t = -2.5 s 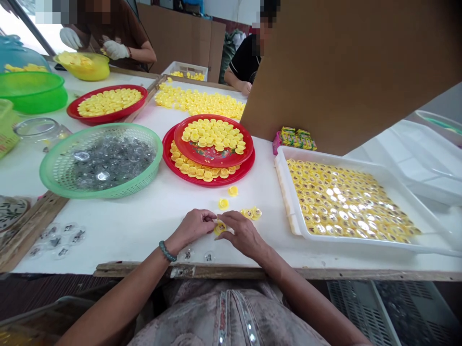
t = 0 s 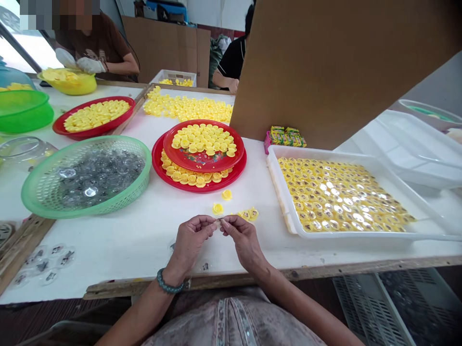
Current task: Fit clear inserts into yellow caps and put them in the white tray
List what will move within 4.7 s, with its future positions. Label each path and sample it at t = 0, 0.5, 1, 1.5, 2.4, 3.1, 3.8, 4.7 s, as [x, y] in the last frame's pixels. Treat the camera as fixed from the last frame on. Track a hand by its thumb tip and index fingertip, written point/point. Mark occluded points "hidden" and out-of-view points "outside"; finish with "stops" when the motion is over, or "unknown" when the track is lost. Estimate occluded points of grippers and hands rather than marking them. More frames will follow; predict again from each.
yellow cap: [217, 209] [217, 209] [217, 209] [217, 209] [217, 211] [212, 213] stops
clear printed insert: [219, 223] [221, 223] [220, 222] [220, 221] [224, 217] [213, 211] [212, 215] [215, 213]
left hand: [218, 224]/[216, 221] [220, 226]/[218, 225] [219, 224]/[218, 224] [222, 221]/[215, 224] [217, 213]/[221, 209] [209, 217]/[213, 215] stops
right hand: [224, 223]/[222, 222] [225, 220]/[223, 221] [227, 222]/[219, 217] [222, 227]/[216, 219] [226, 218]/[224, 208] [219, 215]/[211, 213] [218, 217]/[213, 218] [221, 215]/[215, 206]

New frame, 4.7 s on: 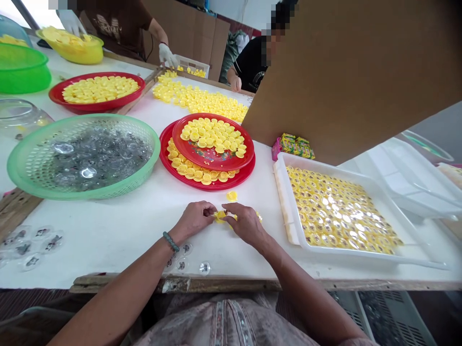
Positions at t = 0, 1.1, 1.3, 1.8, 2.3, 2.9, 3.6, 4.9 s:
clear printed insert: [220, 213] [220, 207] [221, 206] [218, 206] [212, 212] [103, 233] hidden hidden
clear printed insert: [205, 267] [205, 267] [205, 267] [205, 267] [205, 267] [205, 267] [205, 267] [230, 223]
left hand: [214, 217]/[218, 214] [215, 207]/[216, 204] [215, 207]/[215, 203] [213, 207]/[215, 204] [211, 213]/[210, 209] [104, 231]/[108, 229] [130, 245]/[132, 239] [227, 222]/[231, 220]
right hand: [226, 216]/[221, 206] [226, 212]/[237, 187] [227, 211]/[238, 187] [226, 212]/[234, 190] [218, 219]/[226, 197] [205, 244]/[201, 234] [208, 266]/[199, 262] [237, 232]/[233, 234]

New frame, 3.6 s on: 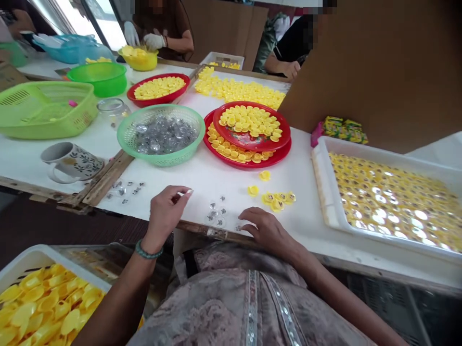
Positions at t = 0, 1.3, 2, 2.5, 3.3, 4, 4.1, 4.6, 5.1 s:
yellow cap: [253, 190] [253, 190] [255, 196] [251, 192] [253, 191] [263, 193] stops
yellow cap: [265, 176] [265, 176] [265, 176] [265, 176] [265, 176] [261, 178] [254, 180] [246, 182] [248, 184]
clear printed insert: [239, 228] [265, 192] [260, 192] [254, 190] [254, 190] [263, 192] stops
left hand: [189, 193]/[189, 192] [263, 187]/[266, 189] [261, 190]/[259, 192] [250, 192]/[253, 190] [247, 188]/[254, 189] [240, 182]/[242, 175] [242, 184]/[243, 174] [237, 180]/[244, 175] [254, 188]/[251, 183]
right hand: [244, 224]/[236, 220] [273, 196]/[268, 200] [263, 196]/[259, 186] [258, 194]/[255, 188] [256, 191]/[257, 192] [265, 175]/[263, 176] [257, 177]/[255, 179] [234, 206]/[219, 199] [253, 207]/[251, 206]

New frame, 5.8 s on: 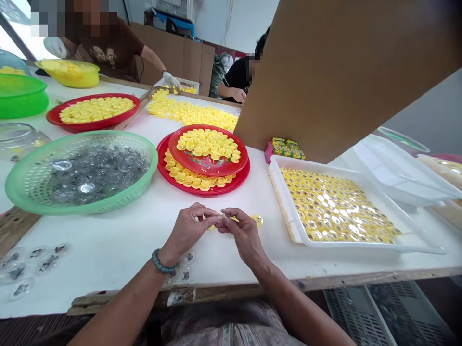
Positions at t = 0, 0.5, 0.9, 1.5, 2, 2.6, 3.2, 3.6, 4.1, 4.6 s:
yellow cap: [211, 227] [211, 227] [211, 227] [209, 219] stops
clear printed insert: [221, 215] [217, 213] [212, 212] [216, 216] [214, 216] [211, 215] stops
left hand: [220, 218]/[221, 217] [214, 214]/[213, 216] [212, 210]/[209, 214] [212, 222]/[211, 219] [213, 222]/[212, 206] [212, 221]/[212, 208] [211, 222]/[211, 204] [210, 221]/[210, 206] [212, 222]/[211, 209] [213, 220]/[210, 209]
right hand: [225, 217]/[222, 212] [221, 211]/[221, 210] [215, 217]/[209, 207] [217, 221]/[211, 213] [216, 220]/[206, 214] [218, 219]/[206, 215] [213, 221]/[205, 214] [214, 220]/[206, 224] [215, 219]/[212, 224] [217, 223]/[212, 226]

